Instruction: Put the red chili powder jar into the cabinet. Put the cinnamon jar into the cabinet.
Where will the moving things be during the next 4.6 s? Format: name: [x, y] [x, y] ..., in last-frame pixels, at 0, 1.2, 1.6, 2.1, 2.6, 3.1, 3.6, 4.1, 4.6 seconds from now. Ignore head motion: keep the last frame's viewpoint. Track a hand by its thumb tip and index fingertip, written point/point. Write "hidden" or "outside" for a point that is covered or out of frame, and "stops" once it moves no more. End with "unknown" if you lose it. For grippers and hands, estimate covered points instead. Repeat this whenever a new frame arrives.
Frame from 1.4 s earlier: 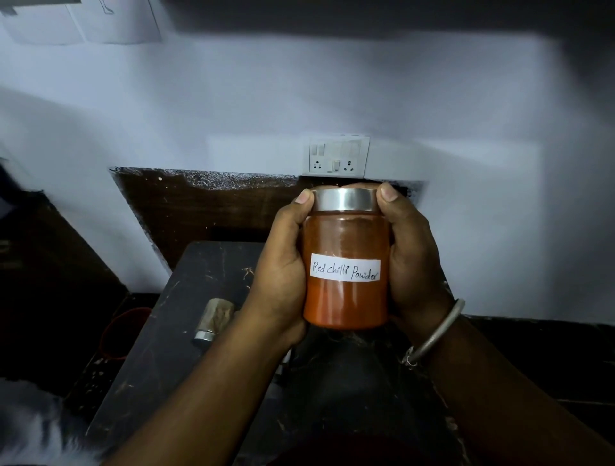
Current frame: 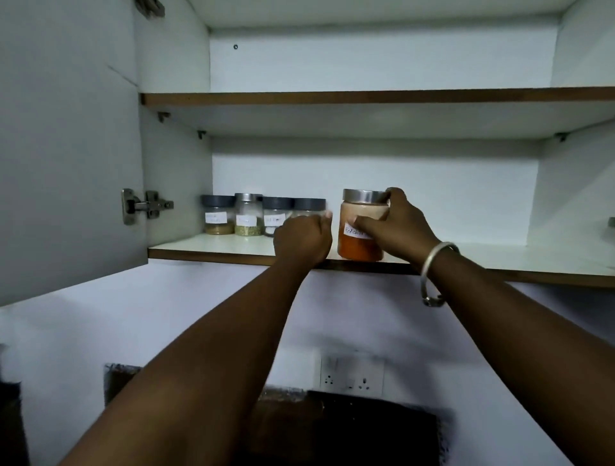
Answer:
red chili powder jar: [363, 226] [339, 219] stops
left hand: [328, 210]/[321, 235] [323, 227]/[316, 243] [323, 230]/[317, 248] [335, 348]/[335, 335] outside outside outside outside outside
right hand: [352, 217]/[374, 199] [331, 230]/[337, 235] [332, 246]/[343, 247] [320, 372]/[326, 324] outside outside outside outside outside

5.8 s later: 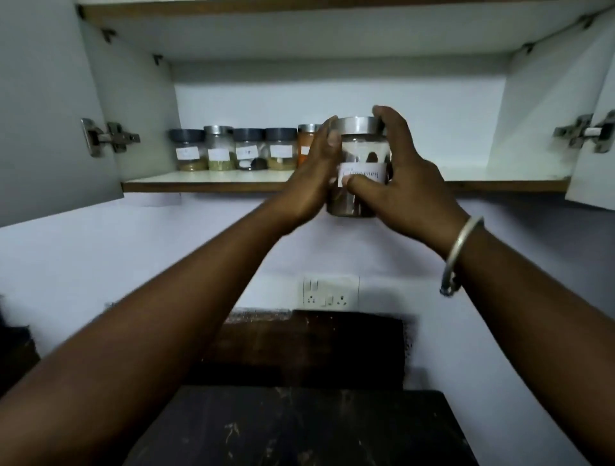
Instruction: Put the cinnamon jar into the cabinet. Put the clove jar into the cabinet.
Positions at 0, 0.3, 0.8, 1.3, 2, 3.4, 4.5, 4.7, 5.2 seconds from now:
cinnamon jar with steel lid: [357, 166] [357, 149] [339, 150] stops
left hand: [335, 131]/[348, 125] [315, 163]/[303, 176] [311, 167]/[306, 183] [311, 167]/[306, 181] [311, 178]/[311, 188] outside [315, 448]/[310, 396] [335, 458]/[308, 380] [316, 417]/[328, 369]
right hand: [349, 179]/[377, 107] [351, 157]/[368, 115] [335, 157]/[353, 124] [327, 164]/[358, 119] [316, 228]/[334, 192] outside [358, 419]/[343, 408] [375, 424]/[358, 386] [382, 419]/[374, 352]

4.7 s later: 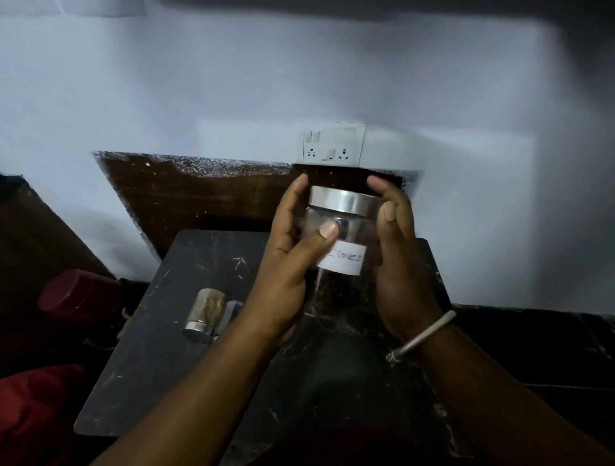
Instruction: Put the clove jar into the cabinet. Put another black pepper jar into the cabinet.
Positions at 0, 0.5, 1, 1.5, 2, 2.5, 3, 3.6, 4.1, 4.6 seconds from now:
cloves jar with steel lid: [340, 250] [360, 244] [360, 233] [367, 204] outside outside outside stops
left hand: [339, 230]/[313, 175] [323, 189]/[337, 158] [327, 171]/[345, 158] [334, 142]/[353, 122] outside outside outside outside [294, 89]/[306, 85] [253, 336]/[248, 313]
right hand: [381, 207]/[366, 181] [397, 178]/[390, 138] [400, 179]/[396, 118] [404, 148]/[406, 83] outside outside outside outside [306, 87]/[309, 88] [255, 329]/[261, 316]

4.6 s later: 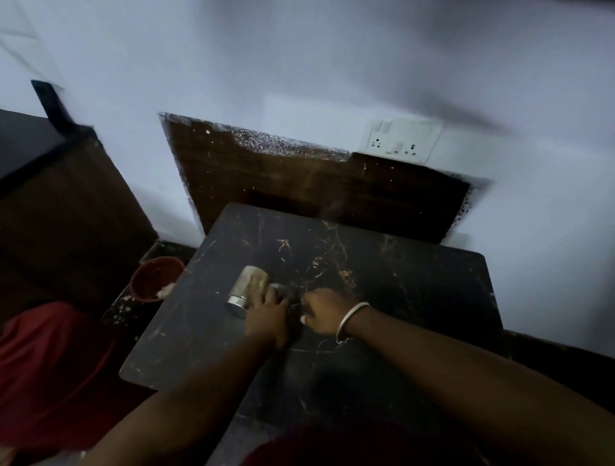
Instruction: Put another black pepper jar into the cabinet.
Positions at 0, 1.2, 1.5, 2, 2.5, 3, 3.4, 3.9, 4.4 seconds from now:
black pepper jar with steel lid: [280, 300] [394, 280] [448, 262] [550, 260] [563, 239] hidden outside outside outside
left hand: [293, 323]/[291, 298] [354, 240]/[365, 224] [388, 200]/[395, 187] [437, 183]/[458, 189] [442, 172]/[471, 179] outside outside outside outside
right hand: [302, 318]/[308, 306] [365, 293]/[388, 224] [393, 308]/[459, 193] [425, 328]/[568, 172] [434, 309]/[562, 158] outside outside outside outside

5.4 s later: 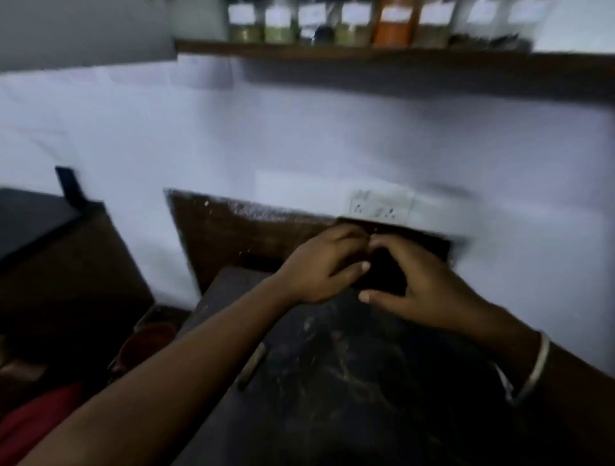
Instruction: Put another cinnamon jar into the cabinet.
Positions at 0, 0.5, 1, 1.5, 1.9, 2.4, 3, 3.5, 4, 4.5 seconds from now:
cinnamon jar with steel lid: [253, 365] [238, 354] [289, 397] [368, 353] [424, 360] [441, 350] [494, 290] outside outside [585, 0]
left hand: [363, 264]/[366, 249] [248, 377]/[239, 339] [289, 380]/[290, 371] [334, 297]/[359, 294] [375, 301]/[401, 295] [383, 287]/[420, 291] [436, 235]/[444, 223] outside [519, 42]/[482, 52] [518, 45]/[481, 50]
right hand: [361, 296]/[365, 247] outside/[265, 406] [304, 430]/[303, 380] [366, 360]/[375, 292] [393, 356]/[432, 278] [404, 355]/[449, 270] [437, 298]/[492, 214] [603, 37]/outside outside [570, 10]/outside

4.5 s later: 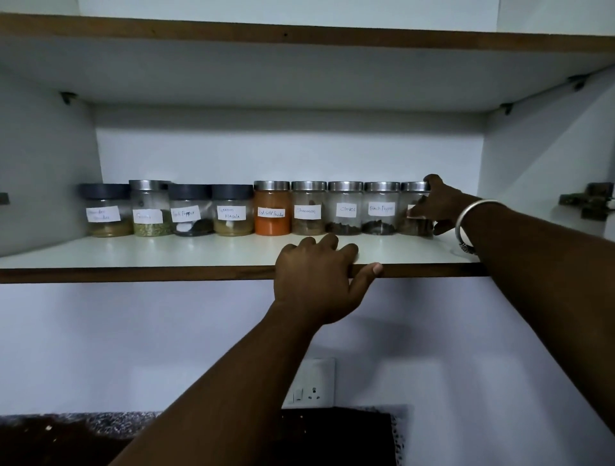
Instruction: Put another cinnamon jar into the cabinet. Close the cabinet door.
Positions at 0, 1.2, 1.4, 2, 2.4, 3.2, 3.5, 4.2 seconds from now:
wooden cabinet door: outside outside outside outside outside [113, 48] [134, 51] [139, 64]
left hand: [377, 265]/[347, 259] [22, 419]/[84, 278] unknown
right hand: [408, 215]/[423, 188] outside/[33, 304] unknown

